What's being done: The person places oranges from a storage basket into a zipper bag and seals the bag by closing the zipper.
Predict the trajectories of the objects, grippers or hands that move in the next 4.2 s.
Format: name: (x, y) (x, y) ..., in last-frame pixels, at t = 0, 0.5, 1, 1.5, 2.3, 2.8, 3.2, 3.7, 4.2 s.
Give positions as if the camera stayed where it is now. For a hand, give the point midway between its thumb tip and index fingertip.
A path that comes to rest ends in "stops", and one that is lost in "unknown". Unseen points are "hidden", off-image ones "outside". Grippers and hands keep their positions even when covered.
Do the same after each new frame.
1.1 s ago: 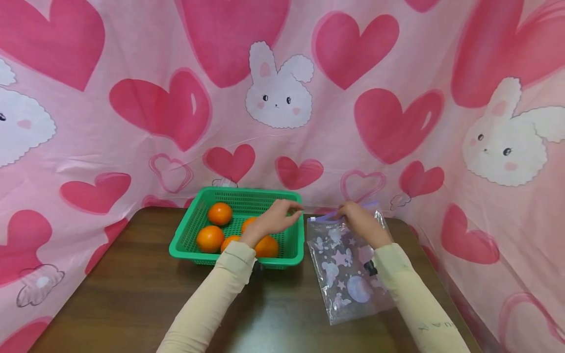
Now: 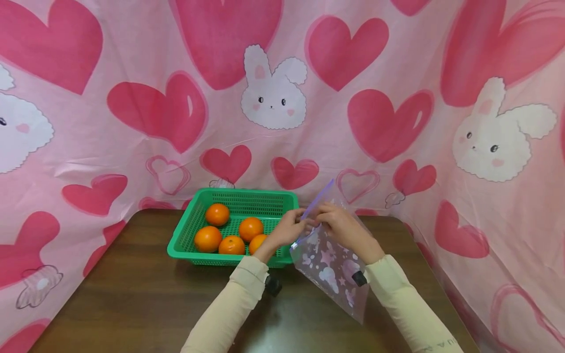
clear patterned zipper bag: (330, 249) (326, 245) (324, 240) (326, 238) (331, 236) stops
left hand: (313, 218) (311, 218) (309, 217) (306, 219) (296, 220) (294, 221) (302, 224) stops
right hand: (317, 228) (316, 214) (323, 212) (332, 215) (348, 217) (356, 215) (349, 216) (343, 216) (342, 214)

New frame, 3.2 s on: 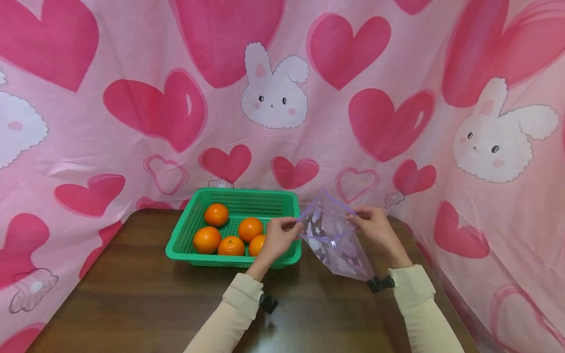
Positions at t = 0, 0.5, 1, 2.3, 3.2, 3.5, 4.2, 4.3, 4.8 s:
orange: (260, 246) (260, 246) (260, 246) (260, 246) (264, 243) (265, 244) (268, 242) (268, 241) (270, 236)
left hand: (303, 225) (309, 226) (305, 223) (271, 241) (270, 241) (271, 243) (272, 241) (273, 239) (276, 235)

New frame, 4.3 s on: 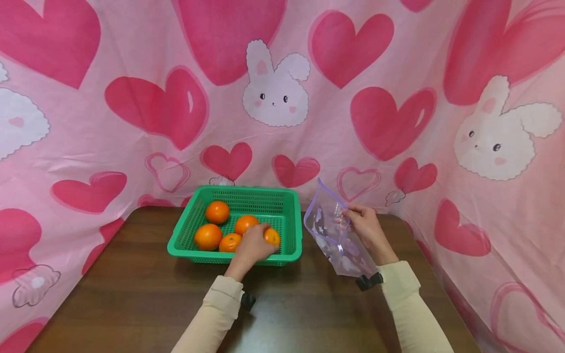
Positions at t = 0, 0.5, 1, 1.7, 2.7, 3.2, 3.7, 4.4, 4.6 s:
orange: (269, 238) (271, 234) (273, 232) (279, 228) (288, 213) (295, 210) (300, 210) (303, 210) (305, 210)
left hand: (274, 237) (277, 233) (280, 230) (286, 227) (294, 211) (301, 209) (305, 209) (310, 209) (312, 210)
right hand: (345, 211) (345, 210) (344, 210) (342, 208) (340, 206) (339, 206) (337, 206) (332, 207) (332, 207)

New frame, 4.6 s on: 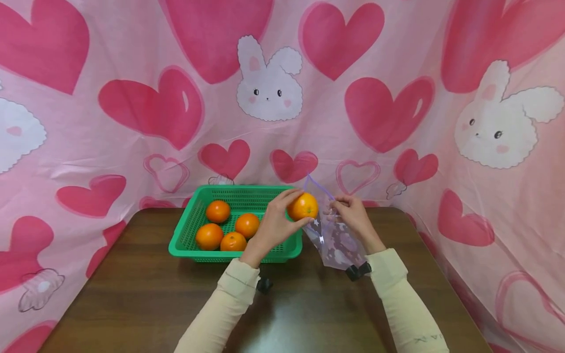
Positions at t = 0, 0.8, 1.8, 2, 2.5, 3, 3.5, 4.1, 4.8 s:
clear patterned zipper bag: (330, 227) (331, 230) (327, 223) (327, 223) (328, 221) (329, 219) (332, 218) (337, 216) (340, 217)
orange: (303, 207) (307, 220) (332, 237) (332, 237) (332, 237) (333, 235) (334, 235) (340, 233) (345, 242)
orange: (247, 226) (247, 226) (247, 226) (247, 226) (247, 226) (247, 226) (247, 226) (253, 229) (257, 233)
left hand: (310, 207) (315, 216) (269, 218) (259, 223) (238, 230) (236, 236) (238, 240) (238, 239) (238, 234)
right hand: (331, 203) (331, 202) (345, 199) (345, 199) (348, 197) (352, 195) (355, 192) (361, 187) (361, 188)

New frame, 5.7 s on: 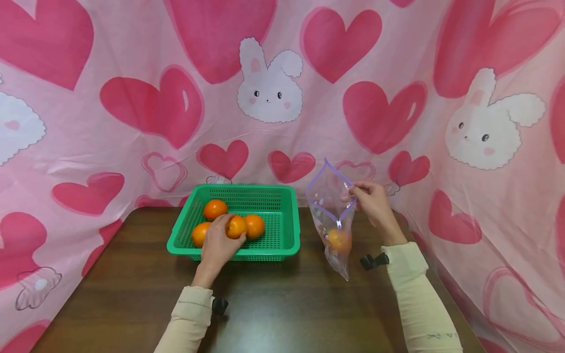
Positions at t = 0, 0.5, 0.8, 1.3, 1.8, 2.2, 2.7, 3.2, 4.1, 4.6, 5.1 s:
orange: (234, 227) (237, 225) (237, 219) (247, 214) (255, 206) (263, 201) (274, 197) (283, 194) (300, 192) (303, 195) (309, 200)
left hand: (239, 226) (241, 224) (242, 218) (249, 213) (257, 204) (264, 199) (273, 196) (283, 192) (300, 193) (305, 195) (311, 200)
right hand: (351, 187) (351, 188) (349, 188) (348, 189) (346, 189) (343, 190) (344, 189) (343, 189) stops

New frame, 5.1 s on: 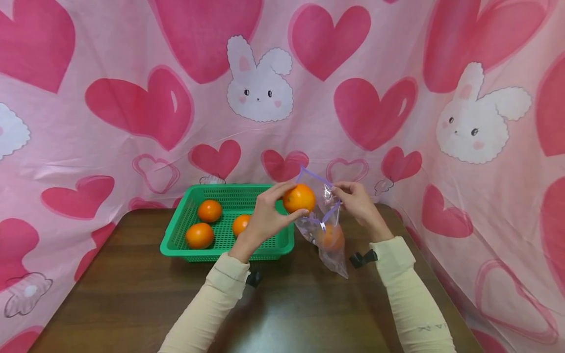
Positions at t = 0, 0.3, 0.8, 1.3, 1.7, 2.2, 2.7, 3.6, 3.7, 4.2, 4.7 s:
orange: (299, 200) (300, 202) (309, 218) (331, 248) stops
left hand: (303, 199) (303, 201) (307, 201) (298, 200) (290, 199) (281, 200) (271, 204) (260, 216) (259, 217) (254, 219) (253, 223)

